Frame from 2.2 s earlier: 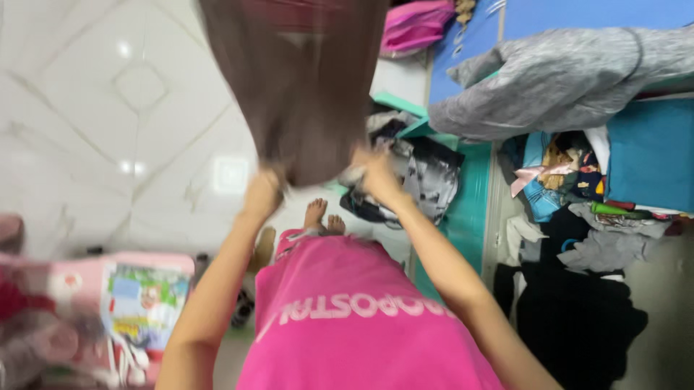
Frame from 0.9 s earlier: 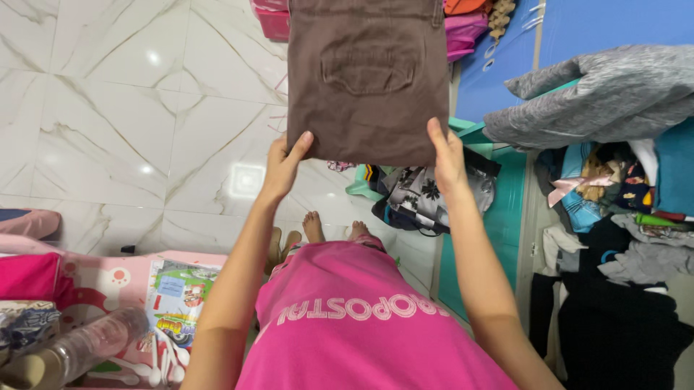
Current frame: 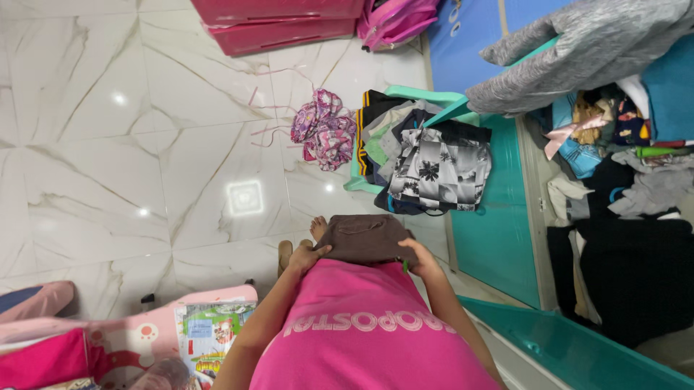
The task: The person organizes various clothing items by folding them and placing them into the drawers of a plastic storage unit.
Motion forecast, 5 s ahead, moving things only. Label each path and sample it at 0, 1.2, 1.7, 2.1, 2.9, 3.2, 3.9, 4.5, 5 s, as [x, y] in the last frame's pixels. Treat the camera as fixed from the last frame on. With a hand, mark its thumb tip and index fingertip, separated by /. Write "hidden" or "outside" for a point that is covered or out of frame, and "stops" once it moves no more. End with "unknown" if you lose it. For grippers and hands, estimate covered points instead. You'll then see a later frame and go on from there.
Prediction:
brown shorts: [364, 238] outside outside outside outside outside outside hidden hidden
black-and-white palm print shorts: [442, 168] [442, 168] [442, 168] [442, 168] [442, 168] [457, 187] outside [669, 306] outside
left hand: [329, 247]/[315, 255] [535, 240]/[552, 220] [590, 265]/[616, 248] [437, 231]/[445, 220] [387, 246]/[387, 227] [405, 239]/[401, 223] [690, 292]/[682, 264] [520, 262]/[529, 253] [449, 224]/[453, 212]
right hand: [398, 238]/[394, 237] [619, 334]/[627, 316] [615, 340]/[661, 359] [621, 321]/[639, 306] [474, 217]/[479, 219] [480, 210]/[476, 206] outside [692, 284]/outside [679, 287]/outside

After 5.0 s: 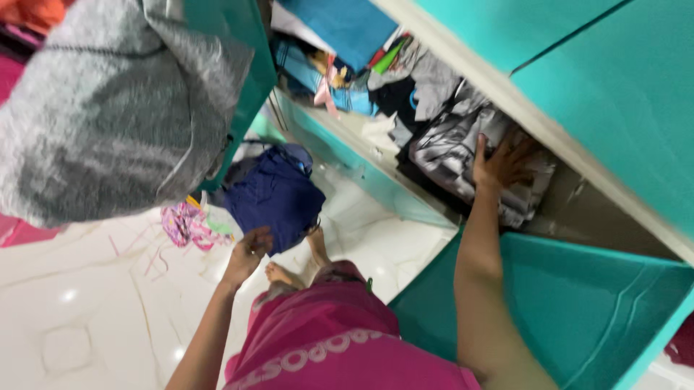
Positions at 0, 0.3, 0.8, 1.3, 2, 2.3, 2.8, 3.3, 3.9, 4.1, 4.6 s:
navy blue shorts: [273, 197] [273, 197] [285, 191] [217, 260] [104, 353] outside [228, 351] [128, 364] outside outside outside
left hand: [267, 244]/[267, 228] [263, 260]/[260, 242] [240, 293]/[237, 275] [223, 259]/[239, 250] [54, 327]/[36, 324] outside [197, 389]/[193, 374] outside outside outside/[99, 346] outside
right hand: [482, 127]/[519, 121] [458, 141]/[464, 140] [316, 205]/[334, 180] [249, 319]/[241, 312] [164, 305]/[163, 287] [12, 263]/outside [285, 280]/[275, 273] [182, 252]/[182, 246] [110, 387]/[80, 346] outside [153, 367]/[118, 364]

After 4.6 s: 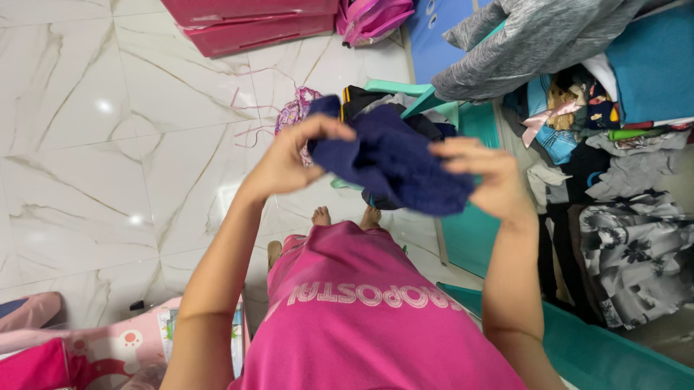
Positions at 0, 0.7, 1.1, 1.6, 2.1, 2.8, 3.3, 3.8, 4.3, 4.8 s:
navy blue shorts: [388, 160] [360, 209] [405, 180] [384, 249] [509, 201] [644, 275] [616, 253] stops
charcoal shorts: [425, 128] [425, 128] [425, 128] [425, 128] [425, 128] [425, 128] [425, 128] [425, 128] [491, 107] [472, 64]
left hand: [330, 171]/[347, 136] [323, 199]/[326, 197] [352, 211]/[351, 209] [347, 253]/[338, 256] [425, 204]/[426, 209] [620, 230]/[641, 219] [426, 205]/[431, 197] [364, 186]/[366, 174] [367, 186]/[375, 169] [343, 78]/[359, 60]
right hand: [445, 187]/[443, 165] [404, 198]/[404, 196] [440, 216]/[452, 213] [410, 265]/[413, 266] [555, 243]/[568, 218] [655, 319]/outside [593, 250]/[620, 256] [432, 173]/[431, 169] [382, 179]/[382, 176] [386, 157]/[390, 147]

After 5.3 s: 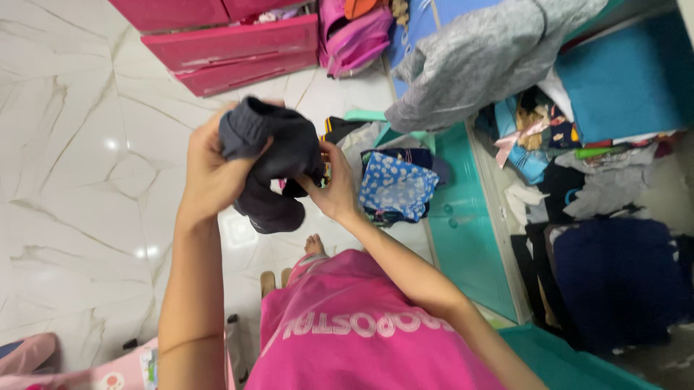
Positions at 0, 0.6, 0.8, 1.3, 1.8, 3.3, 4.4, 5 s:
charcoal shorts: [273, 160] [297, 162] [322, 167] [376, 202] [425, 208] [627, 282] [608, 260] [632, 270]
left hand: [270, 136]/[274, 111] [195, 140]/[205, 147] [265, 172]/[259, 165] [357, 201]/[317, 162] [391, 205]/[416, 166] [590, 243]/[586, 234] [542, 230]/[543, 224] [480, 232]/[493, 228]
right hand: [301, 175]/[318, 147] [381, 147]/[372, 138] [401, 121]/[373, 130] [398, 208]/[395, 154] [471, 211]/[483, 168] [594, 320]/[602, 317] [615, 274]/[660, 293] [611, 258]/[632, 260]

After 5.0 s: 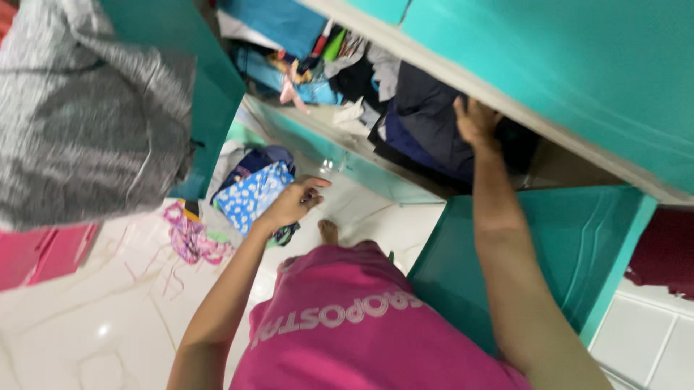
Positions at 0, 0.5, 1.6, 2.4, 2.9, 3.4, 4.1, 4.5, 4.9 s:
blue floral and navy clothes bundle: [253, 193] [253, 193] [223, 199] [256, 235] [217, 242] [209, 209] stops
light gray drawstring shorts: hidden hidden hidden [240, 204] [348, 131] [276, 198] [243, 242] [217, 298] [196, 276]
left hand: [319, 201]/[327, 186] [244, 238]/[241, 222] [241, 270]/[238, 256] [265, 234]/[254, 236] [239, 227]/[227, 223] [278, 206]/[288, 192] outside [189, 317]/[106, 281] [105, 276]/[118, 263]
right hand: [455, 97]/[475, 79] [334, 156]/[329, 150] [256, 194]/[249, 187] [256, 203]/[258, 195] [376, 142]/[369, 134] [283, 219]/[277, 174] [271, 248]/[262, 230] [255, 292]/[234, 289] [269, 226]/[258, 230]

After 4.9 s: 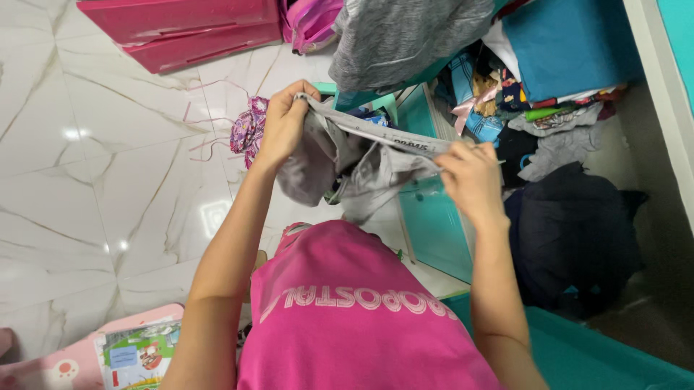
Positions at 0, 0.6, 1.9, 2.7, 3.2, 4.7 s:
light gray drawstring shorts: [358, 157] [390, 126] [423, 152] [467, 126] [427, 184] [544, 164]
left hand: [302, 101]/[316, 102] [265, 53]/[264, 31] [360, 86]/[339, 76] [441, 107]/[452, 85] [387, 200]/[383, 194] [465, 163]/[495, 122]
right hand: [442, 170]/[438, 165] [517, 161]/[540, 160] [513, 130]/[532, 125] [535, 137]/[548, 125] [510, 185]/[466, 175] [554, 224]/[604, 202]

